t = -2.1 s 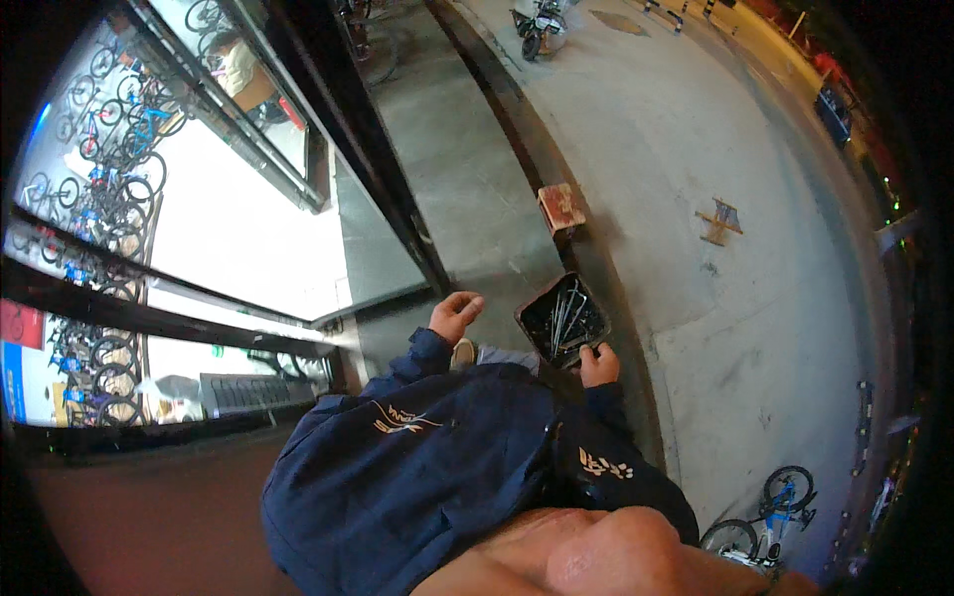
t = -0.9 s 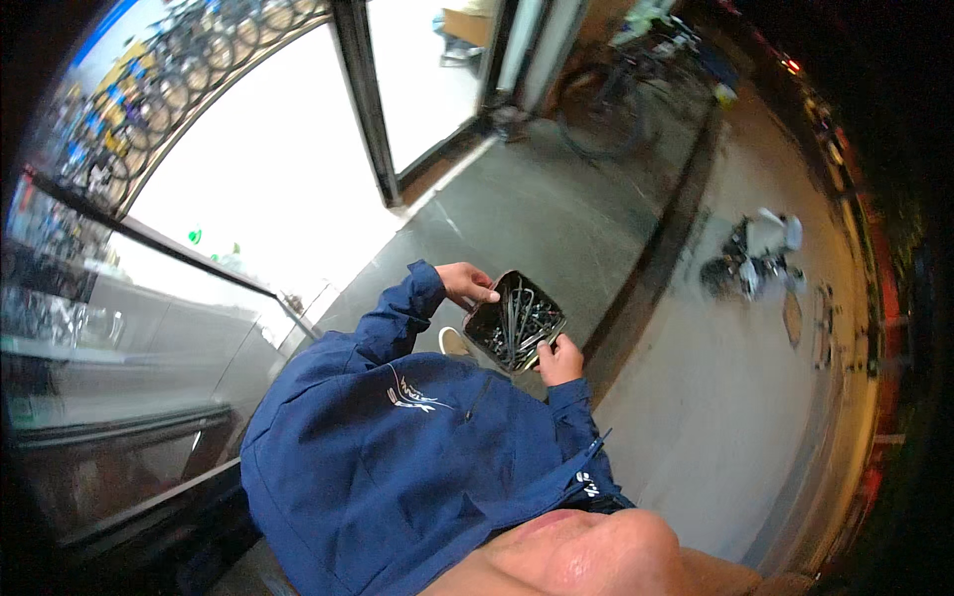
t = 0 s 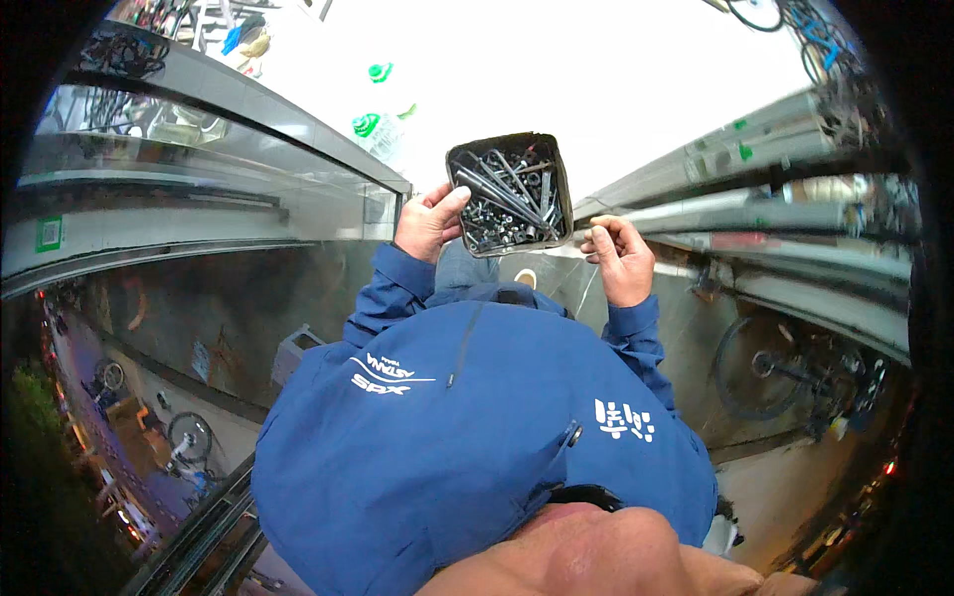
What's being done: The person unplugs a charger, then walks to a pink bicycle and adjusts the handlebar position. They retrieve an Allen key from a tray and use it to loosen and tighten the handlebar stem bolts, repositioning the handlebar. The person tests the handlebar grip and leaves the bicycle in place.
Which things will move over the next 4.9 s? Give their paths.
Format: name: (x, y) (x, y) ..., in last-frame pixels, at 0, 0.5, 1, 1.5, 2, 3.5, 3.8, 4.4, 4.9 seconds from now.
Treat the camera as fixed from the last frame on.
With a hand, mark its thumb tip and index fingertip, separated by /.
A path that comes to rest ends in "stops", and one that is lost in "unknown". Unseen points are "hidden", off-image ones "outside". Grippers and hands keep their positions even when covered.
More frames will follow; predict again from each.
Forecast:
square metal tray of bolts and tools: (510, 194) (509, 184) (495, 70) outside outside outside outside hidden hidden
silver Allen key: (587, 231) (573, 92) outside outside outside hidden hidden hidden hidden
left hand: (462, 189)/(466, 183) (467, 182)/(467, 173) (458, 67)/(458, 75) outside outside outside outside unknown
right hand: (596, 228)/(593, 219) (534, 218)/(538, 202) (518, 67)/(521, 58) outside outside outside outside outside outside

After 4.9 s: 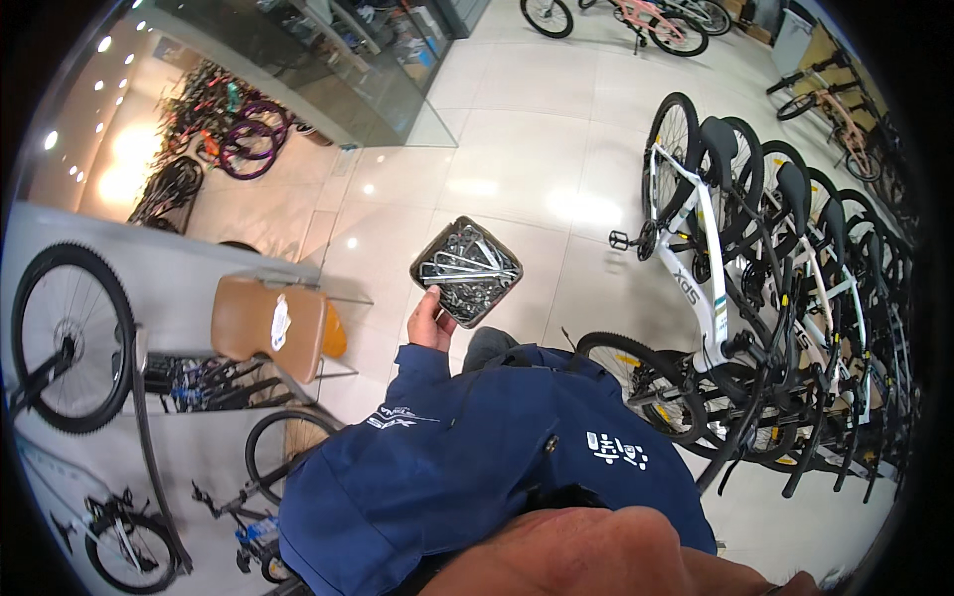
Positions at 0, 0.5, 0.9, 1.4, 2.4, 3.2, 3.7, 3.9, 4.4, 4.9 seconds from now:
square metal tray of bolts and tools: (467, 271) (473, 117) (473, 57) (469, 11) outside outside stops
silver Allen key: hidden hidden hidden (602, 73) hidden outside outside outside outside outside
left hand: (432, 288)/(442, 288) (445, 125)/(453, 129) (449, 62)/(457, 67) (451, 16)/(456, 21) outside outside outside outside outside outside
right hand: (615, 335)/(614, 345) (613, 256)/(613, 271) (601, 201)/(601, 215) (599, 69)/(596, 77) (541, 17)/(540, 23) outside outside outside outside outside

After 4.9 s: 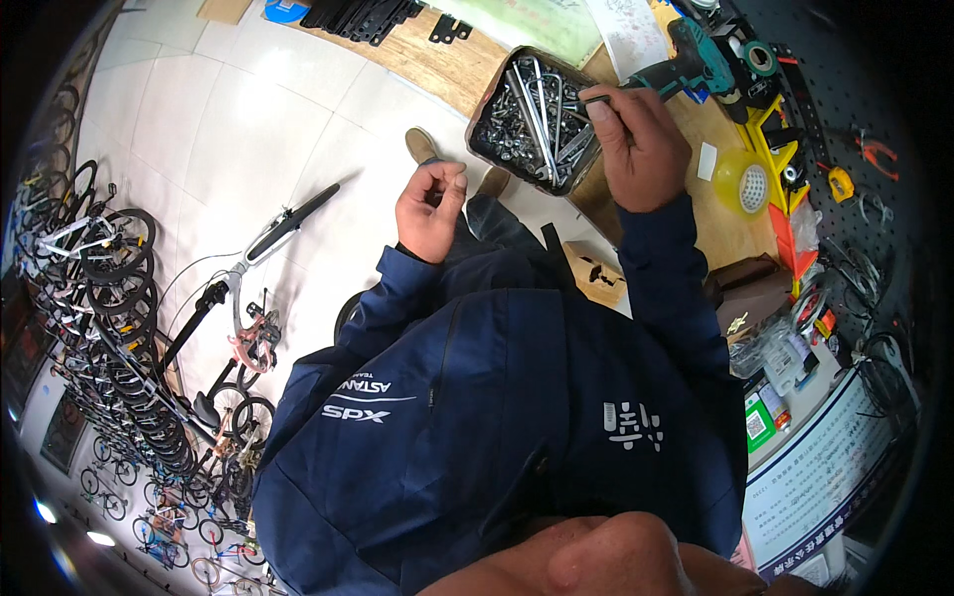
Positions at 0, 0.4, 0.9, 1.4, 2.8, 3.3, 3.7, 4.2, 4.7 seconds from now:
silver Allen key: (596, 101) (554, 137) (574, 145) (562, 129) (573, 162) (575, 162) (606, 165) (623, 181) (652, 144)
left hand: (463, 180)/(461, 172) (468, 175)/(464, 162) (466, 178)/(464, 166) (470, 175)/(467, 165) (467, 161)/(469, 150) (475, 158)/(472, 145) (538, 160)/(534, 149) (533, 152)/(520, 143) (440, 79)/(451, 93)
right hand: (593, 109)/(592, 95) (552, 131)/(548, 128) (579, 134)/(569, 133) (566, 111)/(551, 123) (576, 156)/(575, 150) (607, 160)/(587, 159) (638, 167)/(619, 163) (660, 189)/(639, 181) (684, 149)/(664, 135)

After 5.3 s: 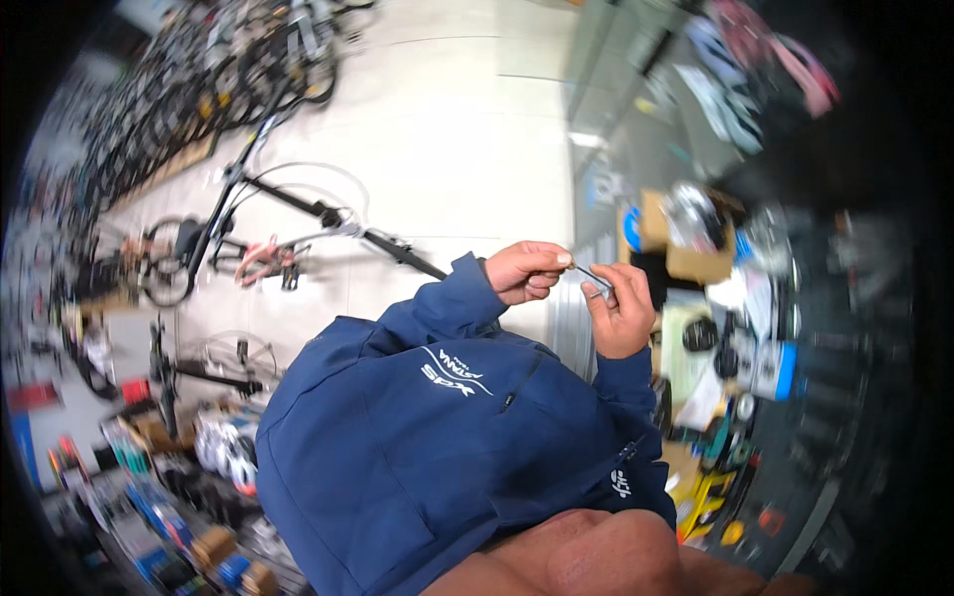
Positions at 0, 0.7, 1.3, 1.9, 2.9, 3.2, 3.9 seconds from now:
silver Allen key: (599, 285) (412, 153) (362, 79) (276, 119) (266, 135) stops
thin black Allen key: (586, 273) (393, 156) (349, 98) (325, 123) hidden hidden hidden
left hand: (563, 256)/(567, 266) (382, 161)/(389, 166) (337, 110)/(338, 109) (291, 151)/(295, 154) (279, 150)/(283, 143) stops
right hand: (586, 285)/(598, 269) (399, 155)/(397, 150) (359, 86)/(352, 84) (275, 114)/(273, 120) (263, 133)/(260, 137) stops

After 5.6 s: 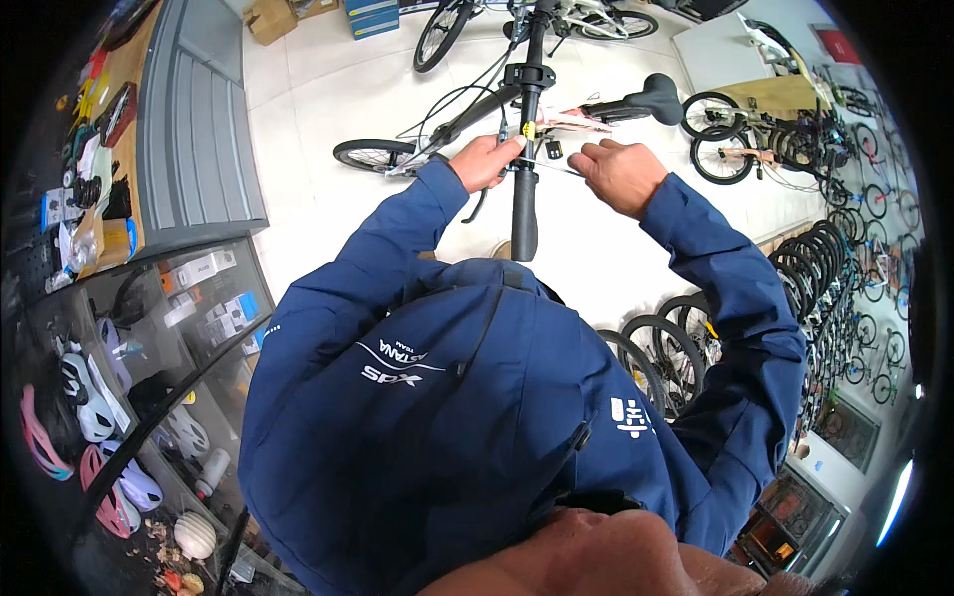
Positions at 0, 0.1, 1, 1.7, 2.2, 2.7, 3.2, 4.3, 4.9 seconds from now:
silver Allen key: (555, 167) (554, 166) (539, 145) (534, 168) (539, 171) (532, 171) (557, 186) (531, 162) (524, 148)
left hand: (523, 139)/(520, 161) (522, 139)/(520, 163) (531, 143)/(517, 164) (530, 143)/(521, 164) (510, 128)/(518, 166) (497, 175)/(502, 154) (516, 178)/(517, 167) (515, 147)/(506, 178) (511, 143)/(507, 165)
right hand: (589, 170)/(582, 160) (586, 169)/(577, 160) (559, 152)/(551, 147) (559, 170)/(556, 164) (560, 176)/(562, 169) (552, 182)/(546, 169) (587, 197)/(584, 188) (598, 127)/(573, 144) (553, 91)/(546, 108)

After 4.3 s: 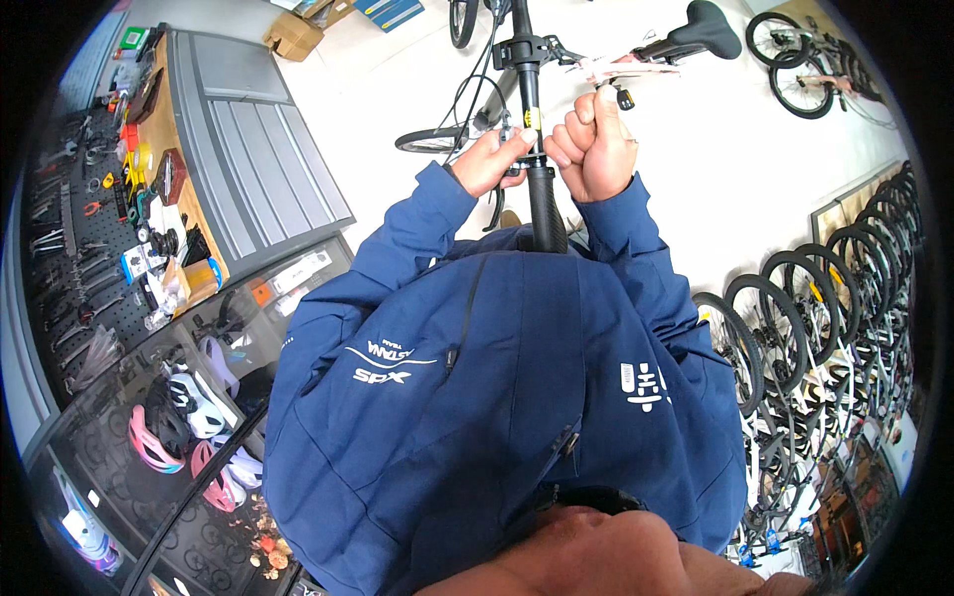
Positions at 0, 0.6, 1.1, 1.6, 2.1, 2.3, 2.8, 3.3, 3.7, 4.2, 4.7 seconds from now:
silver Allen key: (543, 150) (538, 132) (556, 120) (534, 137) (510, 156) (500, 164) (526, 201) (544, 212) (539, 214) (530, 208) (521, 211)
left hand: (531, 131)/(536, 163) (528, 127)/(534, 149) (522, 118)/(535, 149) (551, 164)/(548, 168) (497, 114)/(531, 130) (487, 105)/(529, 124) (508, 118)/(532, 144) (541, 140)/(541, 152) (539, 138)/(539, 151) (515, 131)/(527, 155) (379, 272)/(413, 255)
right hand: (612, 89)/(585, 118) (550, 58)/(550, 79) (554, 89)/(590, 91) (493, 115)/(488, 100) (469, 181)/(469, 172) (491, 220)/(487, 213) (528, 267)/(532, 247) (550, 270)/(547, 258) (536, 271)/(535, 256) (521, 269)/(520, 249) (590, 228)/(574, 204)

